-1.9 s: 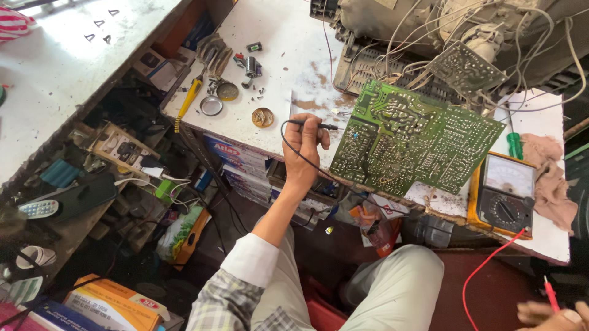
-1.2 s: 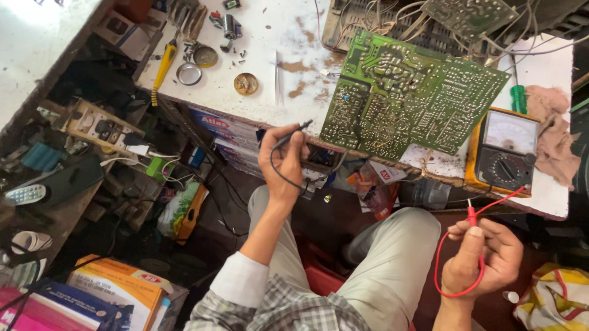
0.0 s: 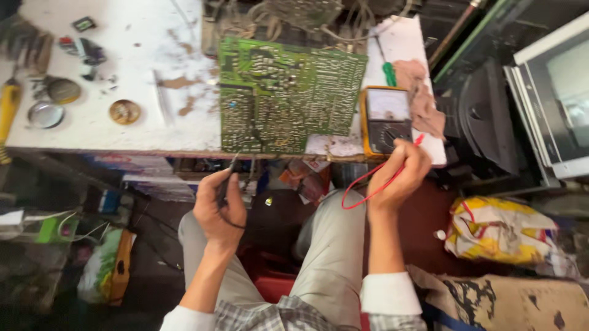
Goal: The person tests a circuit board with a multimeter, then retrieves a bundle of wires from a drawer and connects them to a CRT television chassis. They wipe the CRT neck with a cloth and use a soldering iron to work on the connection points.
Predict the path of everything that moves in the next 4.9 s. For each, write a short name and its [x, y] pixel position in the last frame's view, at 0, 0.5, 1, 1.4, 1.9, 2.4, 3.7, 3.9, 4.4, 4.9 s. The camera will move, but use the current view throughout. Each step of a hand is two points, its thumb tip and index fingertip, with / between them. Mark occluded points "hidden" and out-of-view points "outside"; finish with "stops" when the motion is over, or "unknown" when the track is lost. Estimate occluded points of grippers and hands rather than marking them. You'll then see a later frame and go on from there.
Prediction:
black multimeter probe: [227, 175] [230, 175] [226, 174] [227, 168] [232, 167] [231, 166] [214, 95] [212, 89] [215, 92] [225, 87]
red multimeter probe: [415, 145] [402, 126] [410, 121] [405, 125] [268, 158] [260, 152] [331, 129] [332, 136] [340, 145] [342, 146]
left hand: [233, 176]/[227, 170] [234, 181]/[227, 176] [231, 173]/[225, 167] [234, 164]/[227, 157] [237, 162]/[233, 154] [236, 163]/[233, 155] [222, 96]/[212, 79] [220, 91]/[210, 78] [224, 93]/[217, 85] [239, 90]/[227, 81]
right hand: [397, 147]/[396, 143] [383, 136]/[393, 138] [389, 134]/[396, 132] [387, 135]/[388, 126] [267, 162]/[270, 158] [261, 159]/[264, 155] [332, 144]/[341, 136] [335, 150]/[343, 143] [343, 157]/[350, 152] [345, 159]/[352, 154]

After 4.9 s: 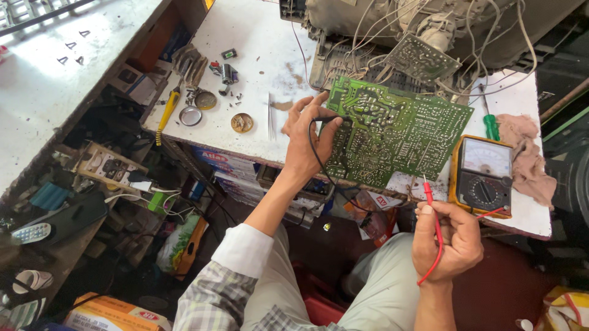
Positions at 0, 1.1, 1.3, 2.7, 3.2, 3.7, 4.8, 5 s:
red multimeter probe: [429, 193] [383, 157] [376, 152] [372, 149] [373, 150] [373, 150] [370, 140] [368, 135]
right hand: [430, 207]/[438, 203] [380, 162]/[388, 162] [375, 158]/[382, 157] [371, 157]/[378, 154] [372, 157]/[377, 155] [372, 156]/[377, 154] [369, 149]/[375, 145] [365, 143]/[371, 139]

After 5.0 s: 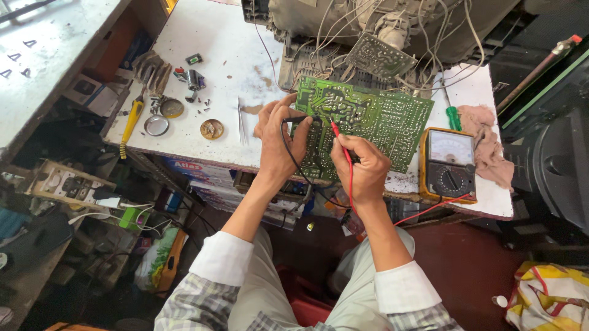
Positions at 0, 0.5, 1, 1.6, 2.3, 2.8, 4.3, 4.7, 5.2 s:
red multimeter probe: [338, 133] [336, 133] [350, 132] [358, 130] [360, 127] [360, 125] [358, 136] [360, 130] [348, 113]
right hand: [336, 141]/[341, 136] [335, 142]/[340, 137] [349, 141]/[353, 138] [356, 138]/[361, 136] [357, 134]/[362, 133] [358, 132]/[362, 130] [356, 143]/[360, 142] [360, 137]/[365, 137] [347, 120]/[352, 117]

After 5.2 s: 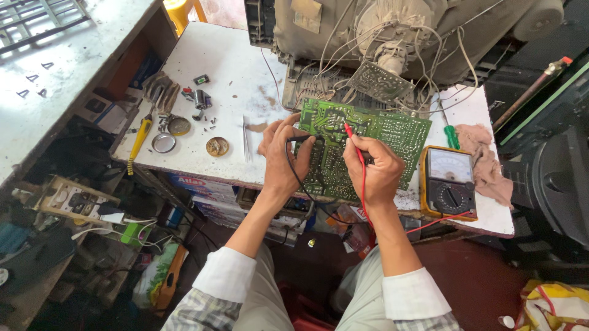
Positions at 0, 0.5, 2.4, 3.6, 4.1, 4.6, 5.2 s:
red multimeter probe: [350, 133] [350, 134] [357, 162] [361, 153] [359, 151] stops
right hand: [349, 140]/[354, 137] [348, 142]/[353, 138] [355, 169]/[360, 167] [360, 161]/[365, 159] [358, 158]/[363, 157] stops

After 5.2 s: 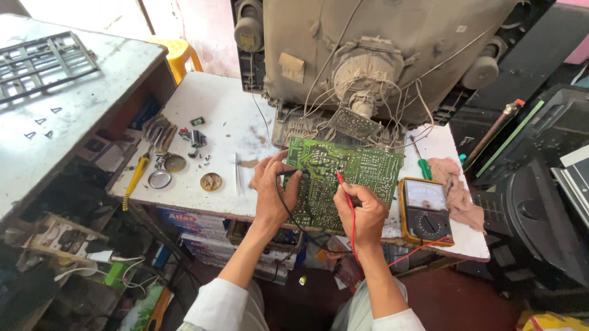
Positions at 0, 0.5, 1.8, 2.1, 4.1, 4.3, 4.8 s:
red multimeter probe: [341, 180] [341, 183] [338, 183] [365, 200] hidden hidden hidden
left hand: [298, 175]/[291, 169] [298, 178]/[291, 172] [294, 177]/[286, 170] [313, 202]/[307, 187] [80, 243]/[84, 241] [106, 280]/[112, 279] outside
right hand: [340, 187]/[345, 185] [341, 190]/[345, 190] [338, 189]/[342, 186] [359, 218]/[360, 209] unknown

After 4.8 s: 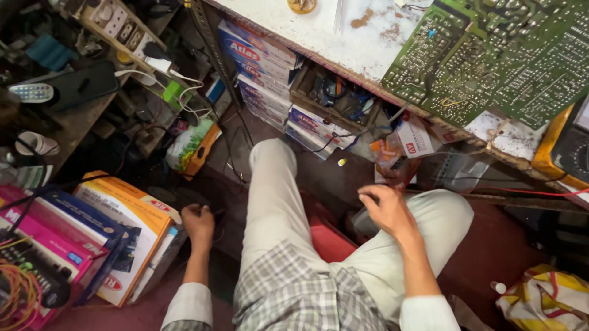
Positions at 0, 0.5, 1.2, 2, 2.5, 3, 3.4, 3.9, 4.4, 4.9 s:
wooden tool drawer: [335, 97] [327, 102] [329, 124] [327, 127] [326, 132] [328, 127] [331, 125] [346, 102] [346, 113] [346, 113]
bundle of multicolored wires: hidden hidden hidden hidden hidden hidden [376, 137] [379, 189] [357, 155] [347, 154]
left hand: [208, 203]/[195, 202] [248, 182]/[242, 172] [306, 161]/[308, 163] [305, 165]/[303, 161] [307, 164]/[303, 161] [307, 163]/[310, 162] [311, 155]/[314, 156] [325, 143]/[328, 132] [343, 182]/[355, 149] [337, 160]/[351, 144]
right hand: [365, 196]/[365, 188] [332, 138]/[336, 119] [320, 177]/[322, 174] [363, 128]/[359, 122] [349, 86]/[364, 79] [352, 86]/[360, 80] [393, 139]/[388, 137] [400, 195]/[391, 189] [373, 177]/[373, 165] [366, 177]/[369, 168]

